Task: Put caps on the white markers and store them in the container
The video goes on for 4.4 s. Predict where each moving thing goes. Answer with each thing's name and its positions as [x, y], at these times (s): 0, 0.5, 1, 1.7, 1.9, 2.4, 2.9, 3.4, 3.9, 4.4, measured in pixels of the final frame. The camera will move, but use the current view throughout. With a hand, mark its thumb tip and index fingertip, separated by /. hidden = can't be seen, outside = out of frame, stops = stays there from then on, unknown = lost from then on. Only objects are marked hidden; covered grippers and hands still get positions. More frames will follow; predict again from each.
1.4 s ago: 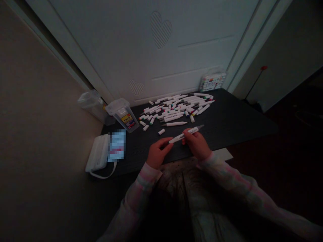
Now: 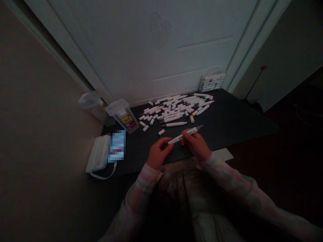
white marker: [184, 135] [179, 135] [172, 137] [133, 136] [133, 136] [133, 135] [133, 135] [133, 135] [153, 137] [156, 140]
white marker cap: [146, 128] [146, 128] [146, 128] [146, 128] [146, 128] [146, 131] [146, 133] [149, 131] [181, 130] [182, 131]
left hand: [172, 145]/[172, 140] [172, 145]/[171, 139] [170, 143]/[170, 139] [133, 141]/[133, 139] [132, 142]/[132, 140] [132, 142]/[131, 140] [132, 142]/[131, 140] [132, 142]/[132, 140] [150, 144]/[150, 141] [153, 146]/[152, 142]
right hand: [182, 133]/[182, 135] [177, 132]/[178, 135] [171, 138]/[170, 139] [158, 134]/[157, 133] [157, 132]/[156, 131] [146, 136]/[142, 129] [147, 136]/[146, 132] [152, 135]/[149, 131] [183, 133]/[179, 130] [184, 133]/[181, 130]

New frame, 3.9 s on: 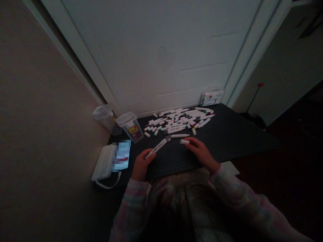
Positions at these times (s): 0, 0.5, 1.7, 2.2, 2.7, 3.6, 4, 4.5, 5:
white marker: [158, 147] [160, 151] [164, 154] [167, 154] stops
white marker cap: [185, 142] [186, 142] [183, 145] [181, 148] stops
left hand: [155, 154]/[154, 151] [158, 156]/[157, 152] [161, 159]/[160, 155] [162, 160]/[162, 156] stops
right hand: [186, 145]/[183, 141] [187, 145]/[185, 142] [185, 148]/[182, 143] [183, 150]/[178, 145] [183, 151]/[178, 148] [183, 151]/[179, 145] stops

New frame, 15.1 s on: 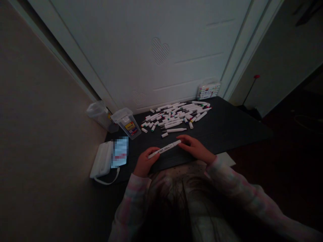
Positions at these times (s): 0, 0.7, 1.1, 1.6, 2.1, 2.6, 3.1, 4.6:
white marker: [164, 149] [164, 149] [164, 149] [163, 149] [163, 148] [159, 143] [174, 140] [179, 140]
white marker cap: [178, 142] [177, 143] [177, 143] [177, 143] [177, 141] [170, 135] [184, 129] [192, 128]
left hand: [159, 154]/[160, 151] [159, 154]/[160, 151] [159, 154]/[160, 151] [159, 154]/[160, 151] [158, 154]/[159, 150] [152, 150]/[153, 147] [167, 144]/[171, 147] [173, 148]/[173, 148]
right hand: [179, 145]/[176, 139] [180, 143]/[178, 139] [179, 144]/[178, 141] [179, 144]/[178, 142] [179, 144]/[177, 138] [179, 144]/[177, 139] [174, 145]/[171, 141] [181, 138]/[182, 141]

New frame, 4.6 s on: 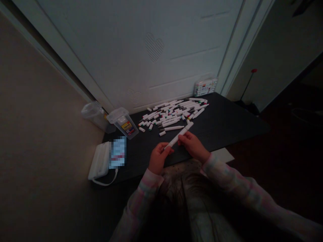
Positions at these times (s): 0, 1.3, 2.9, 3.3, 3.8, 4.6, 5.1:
white marker: [177, 138] [202, 152] [207, 162] [204, 158] [195, 151] [177, 138] [168, 124]
white marker cap: [189, 126] [234, 133] [242, 144] [236, 141] [223, 136] [194, 126] [180, 117]
left hand: [171, 147]/[171, 146] [179, 174]/[176, 158] [182, 185]/[179, 169] [179, 178]/[177, 163] [174, 168]/[174, 156] [167, 147]/[168, 142] [162, 130]/[163, 127]
right hand: [178, 136]/[179, 138] [207, 154]/[199, 145] unknown

